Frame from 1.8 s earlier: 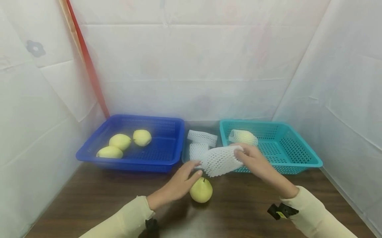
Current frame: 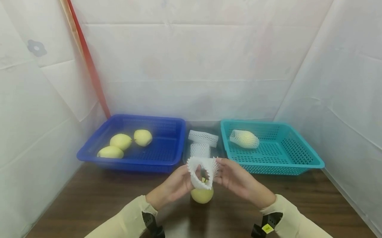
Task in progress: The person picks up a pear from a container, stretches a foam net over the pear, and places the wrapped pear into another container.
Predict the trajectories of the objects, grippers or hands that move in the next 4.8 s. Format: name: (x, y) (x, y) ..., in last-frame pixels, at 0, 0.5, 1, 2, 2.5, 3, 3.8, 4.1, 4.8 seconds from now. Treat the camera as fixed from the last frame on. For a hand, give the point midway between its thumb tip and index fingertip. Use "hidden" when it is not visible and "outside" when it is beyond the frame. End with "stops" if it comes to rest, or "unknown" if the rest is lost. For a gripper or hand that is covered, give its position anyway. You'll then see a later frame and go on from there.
yellow pear: (202, 192) (202, 192) (202, 192) (202, 190) (201, 190) (203, 184) (203, 181) (202, 179) (206, 176)
white foam net: (202, 172) (203, 179) (202, 185) (201, 190) (201, 191) (203, 184) (201, 179) (201, 178) (205, 175)
left hand: (193, 166) (191, 169) (190, 176) (187, 183) (187, 179) (188, 175) (197, 175) stops
right hand: (209, 162) (207, 171) (205, 178) (205, 183) (205, 182) (203, 174) (208, 168) (205, 168) (199, 174)

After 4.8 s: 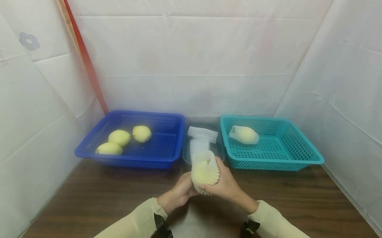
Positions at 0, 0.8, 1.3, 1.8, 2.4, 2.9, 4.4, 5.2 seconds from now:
yellow pear: (206, 173) (239, 133) (243, 133) (242, 140) (240, 149) (240, 149) (249, 152) (249, 152)
white foam net: (205, 172) (237, 129) (241, 131) (239, 138) (238, 148) (238, 149) (246, 152) (246, 152)
left hand: (199, 172) (174, 146) (167, 148) (168, 149) (167, 153) (166, 153) (166, 153) (148, 145)
right hand: (199, 171) (231, 133) (238, 133) (236, 142) (235, 148) (233, 147) (226, 159) (227, 160)

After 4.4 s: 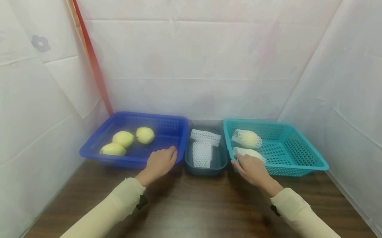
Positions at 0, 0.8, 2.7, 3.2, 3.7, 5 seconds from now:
yellow pear: (113, 150) (113, 150) hidden (126, 141) (143, 135) (199, 160)
left hand: (169, 155) (151, 146) unknown
right hand: (228, 162) (229, 164) (229, 162) (229, 163) (229, 164) (197, 158)

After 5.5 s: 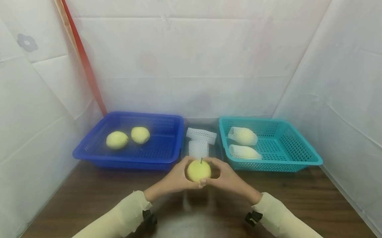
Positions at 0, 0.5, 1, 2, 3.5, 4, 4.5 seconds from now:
yellow pear: (199, 172) (200, 183) (200, 185) stops
left hand: (195, 175) (196, 186) (196, 189) stops
right hand: (196, 171) (196, 183) (195, 185) (197, 157) (195, 153) (200, 144) (204, 141)

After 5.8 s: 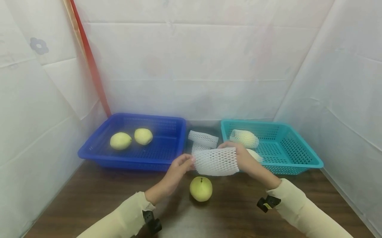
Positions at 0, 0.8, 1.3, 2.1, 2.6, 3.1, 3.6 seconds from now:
white foam net: (217, 161) (208, 162) (211, 164) (204, 166) (204, 166) (202, 176) (202, 180)
left hand: (191, 161) (188, 156) (193, 155) (194, 162) (190, 162) (188, 168) (187, 173)

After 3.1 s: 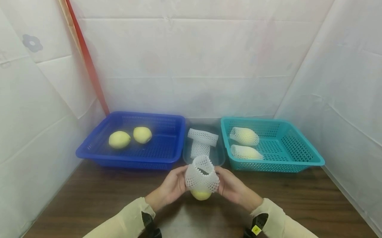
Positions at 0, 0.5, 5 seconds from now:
yellow pear: (201, 189) (201, 189) (205, 178)
right hand: (204, 168) (204, 172) (198, 177)

